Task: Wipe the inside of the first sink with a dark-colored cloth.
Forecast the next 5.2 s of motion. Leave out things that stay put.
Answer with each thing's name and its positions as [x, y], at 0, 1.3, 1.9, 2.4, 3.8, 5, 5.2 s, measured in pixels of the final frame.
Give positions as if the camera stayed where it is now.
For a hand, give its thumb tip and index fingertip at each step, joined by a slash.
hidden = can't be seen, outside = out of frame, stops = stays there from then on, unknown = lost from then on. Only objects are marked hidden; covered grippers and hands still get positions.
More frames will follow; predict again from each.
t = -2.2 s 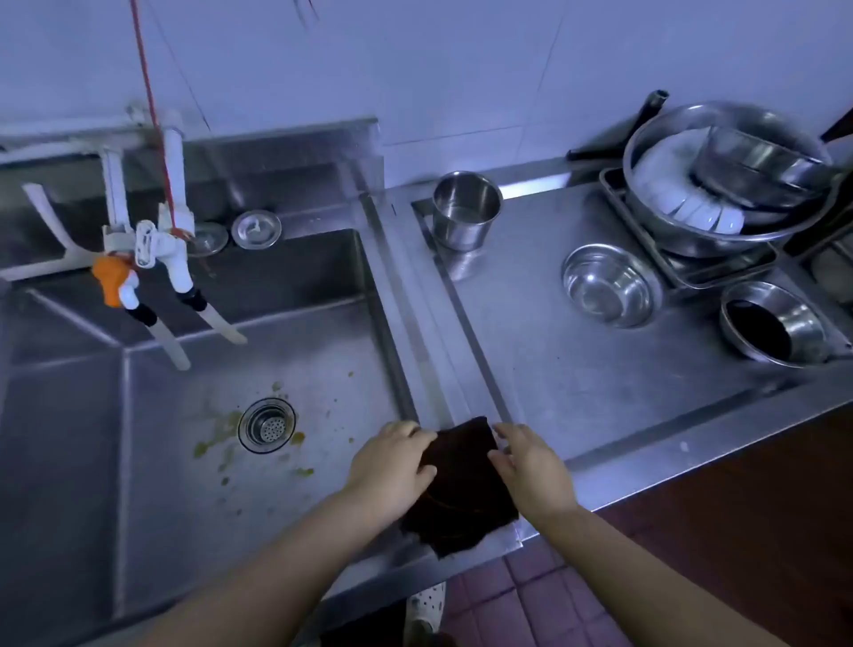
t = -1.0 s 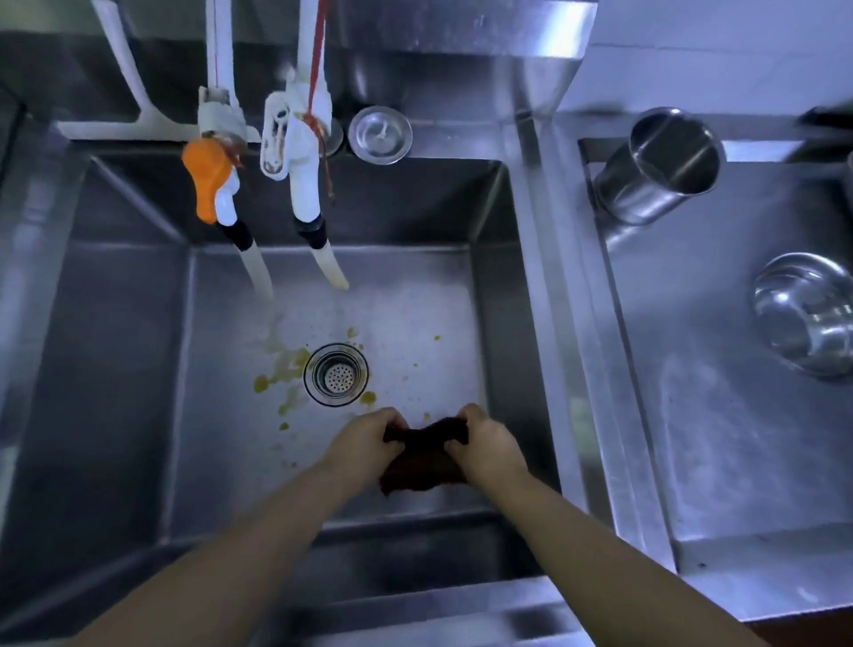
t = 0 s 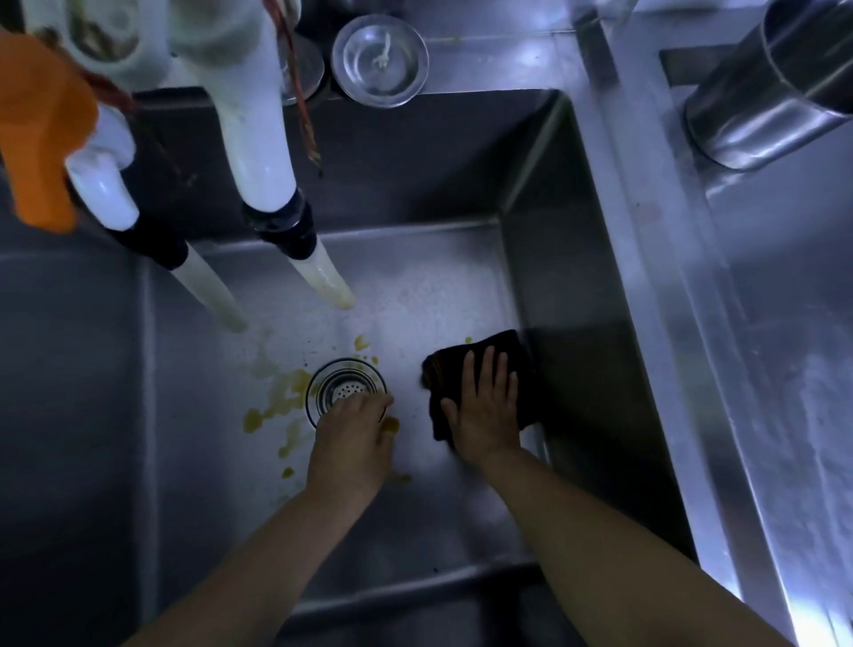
dark brown cloth: [477, 387] [495, 418] [482, 423] [436, 302] [393, 266] [392, 339] [366, 292]
left hand: [383, 428]/[389, 396] [379, 476]/[375, 429] [314, 517]/[280, 425] [329, 500]/[329, 421] [319, 491]/[325, 421] [220, 543]/[197, 449] [219, 539]/[194, 449]
right hand: [445, 391]/[475, 348] [456, 438]/[479, 384] [433, 458]/[460, 387] [395, 338]/[413, 274] [361, 294]/[369, 245] [355, 359]/[374, 307] [332, 312]/[350, 262]

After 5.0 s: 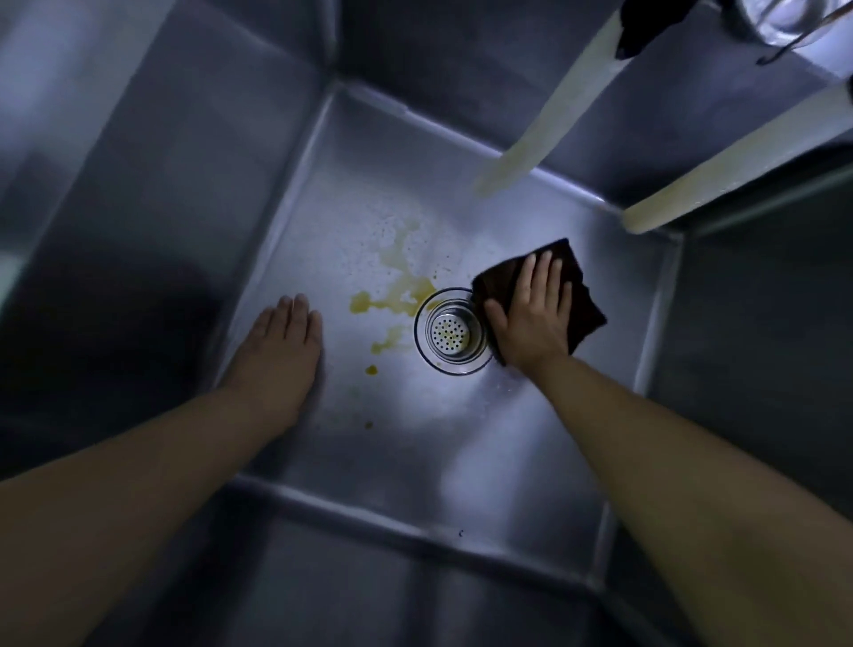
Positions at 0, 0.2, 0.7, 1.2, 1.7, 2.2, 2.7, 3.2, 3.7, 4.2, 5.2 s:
dark brown cloth: [537, 300] [534, 242] [478, 285] [507, 208] [399, 302] [436, 161] [386, 319] [399, 163] [313, 270] [380, 173] [492, 491]
left hand: [291, 406]/[313, 304] [289, 402]/[308, 302] [290, 402]/[309, 304] [294, 370]/[309, 298] [293, 384]/[306, 294] [296, 386]/[308, 295] [290, 389]/[296, 304] [280, 400]/[277, 317] [254, 395]/[241, 364] [259, 402]/[241, 369] [258, 423]/[238, 392]
right hand: [489, 300]/[534, 261] [490, 243]/[534, 205] [440, 289]/[468, 244] [469, 205]/[505, 167] [370, 341]/[377, 285] [395, 182]/[412, 126] [366, 375]/[346, 306] [359, 196]/[366, 134] [287, 326]/[265, 251] [340, 195]/[355, 138] [465, 536]/[445, 460]

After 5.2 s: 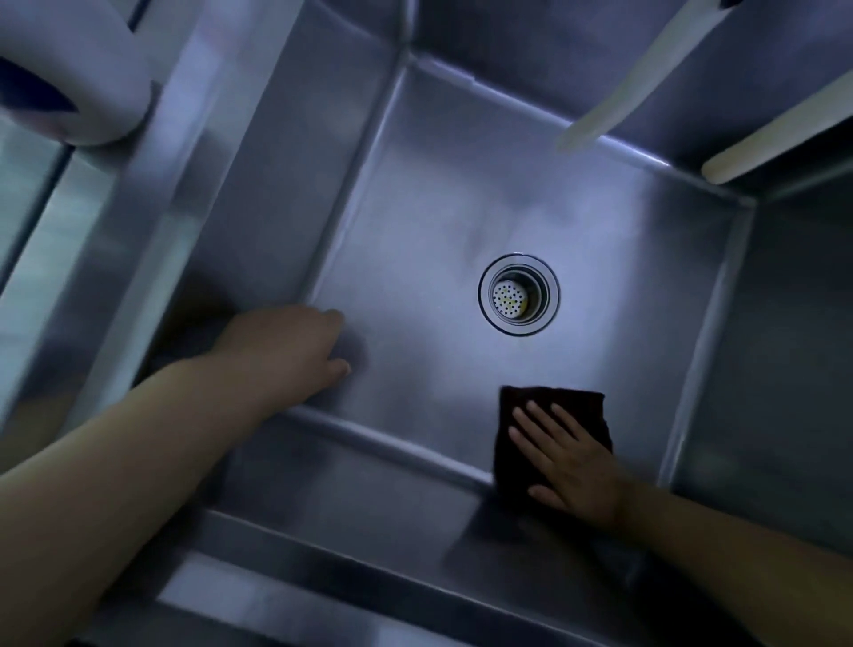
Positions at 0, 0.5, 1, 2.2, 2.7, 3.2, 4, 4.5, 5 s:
dark brown cloth: [550, 440] [407, 348] [365, 380] [476, 278] [574, 329] [461, 337] [523, 318] [534, 324] [525, 322]
left hand: [354, 360]/[335, 335] [256, 380]/[260, 349] [253, 393]/[247, 373] [398, 373]/[400, 350] [384, 380]/[392, 355] [378, 373]/[382, 352] [450, 321]/[472, 268] [471, 313]/[509, 276] [463, 306]/[504, 274]
right hand: [524, 481]/[506, 411] [372, 388]/[372, 324] [343, 421]/[318, 375] [449, 308]/[452, 254] [548, 340]/[572, 299] [424, 367]/[446, 305] [484, 312]/[501, 281] [507, 330]/[518, 304] [504, 320]/[503, 304]

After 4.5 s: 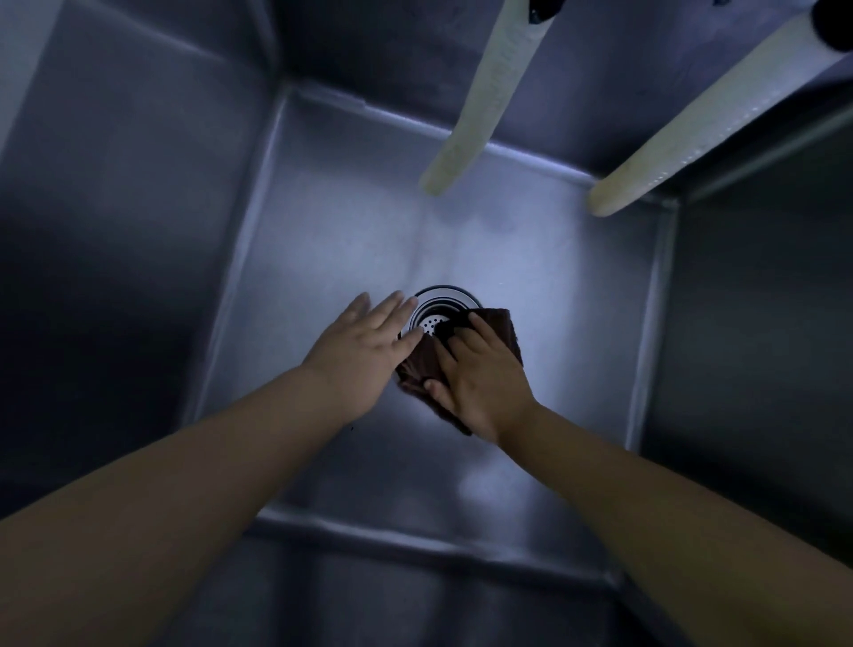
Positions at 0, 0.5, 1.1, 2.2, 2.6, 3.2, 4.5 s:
dark brown cloth: [461, 363] [452, 361] [457, 357] [500, 386] [444, 478] [413, 262] [398, 484]
left hand: [387, 362]/[425, 315] [380, 354]/[422, 312] [381, 348]/[426, 313] [383, 352]/[426, 314] [307, 354]/[344, 290] [276, 373]/[286, 305] [265, 397]/[292, 335]
right hand: [430, 376]/[443, 342] [427, 363]/[428, 343] [406, 377]/[428, 325] [484, 413]/[468, 373] [437, 537]/[402, 482] [369, 296]/[376, 238] [390, 534]/[356, 495]

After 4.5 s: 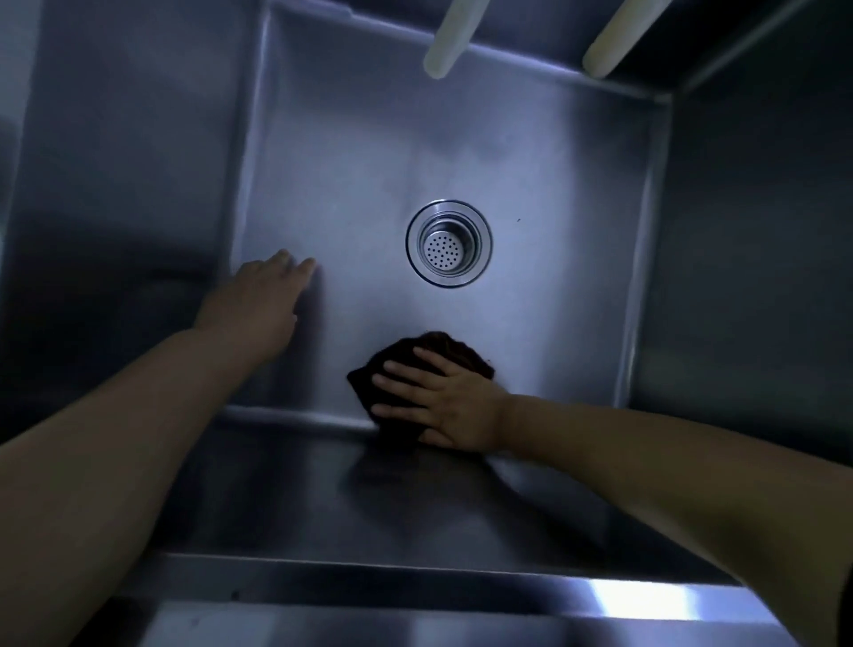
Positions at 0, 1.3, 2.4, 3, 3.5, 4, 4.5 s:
dark brown cloth: [418, 384] [539, 243] [309, 82] [551, 120] [599, 292] [488, 354] [562, 242]
left hand: [290, 310]/[308, 251] [345, 318]/[361, 236] [340, 292]/[356, 228] [334, 302]/[357, 234] [332, 304]/[360, 236] [338, 310]/[364, 239] [334, 311]/[360, 239]
right hand: [416, 426]/[382, 396] [494, 268]/[501, 219] [275, 129]/[256, 64] [512, 142]/[526, 88] [549, 311]/[582, 262] [417, 365]/[478, 320] [515, 257]/[533, 208]

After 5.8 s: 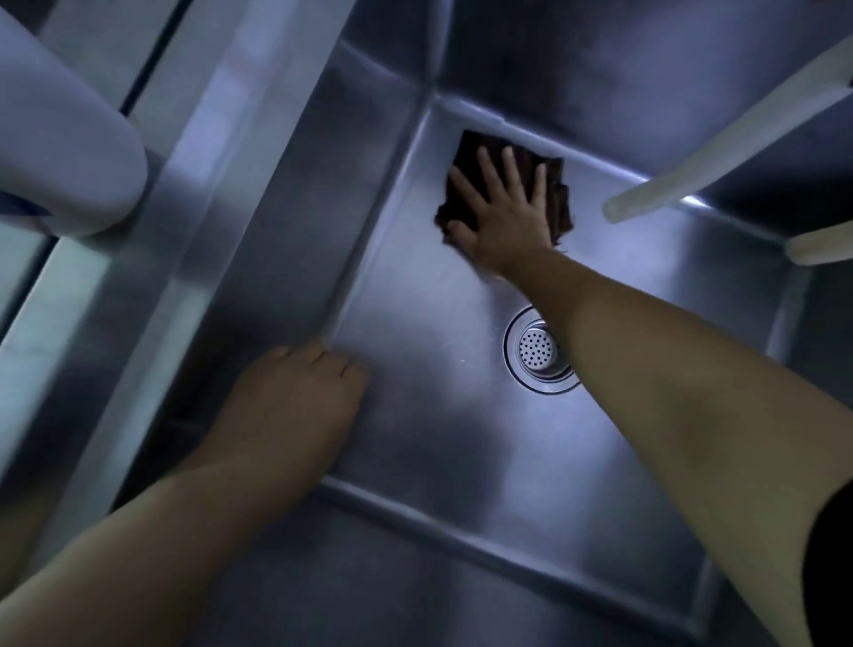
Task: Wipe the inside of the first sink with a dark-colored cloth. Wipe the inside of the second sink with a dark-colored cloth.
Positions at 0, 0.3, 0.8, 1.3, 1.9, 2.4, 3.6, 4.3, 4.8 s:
dark brown cloth: [503, 193] [603, 238] [633, 437] [468, 342] [568, 470] [700, 474] [419, 381] [575, 529] outside
left hand: [309, 439]/[329, 402] [314, 451]/[336, 418] [374, 419]/[371, 407] [379, 411]/[376, 398] [356, 432]/[356, 408] [344, 438]/[340, 415] [329, 404]/[331, 387] [343, 443]/[358, 418] outside/[445, 628]
right hand: [450, 223]/[457, 171] [545, 252]/[563, 204] [573, 448]/[596, 400] [408, 365]/[448, 307] [540, 521]/[529, 454] [630, 464]/[694, 431] [384, 437]/[368, 373] [599, 550]/[558, 540] outside

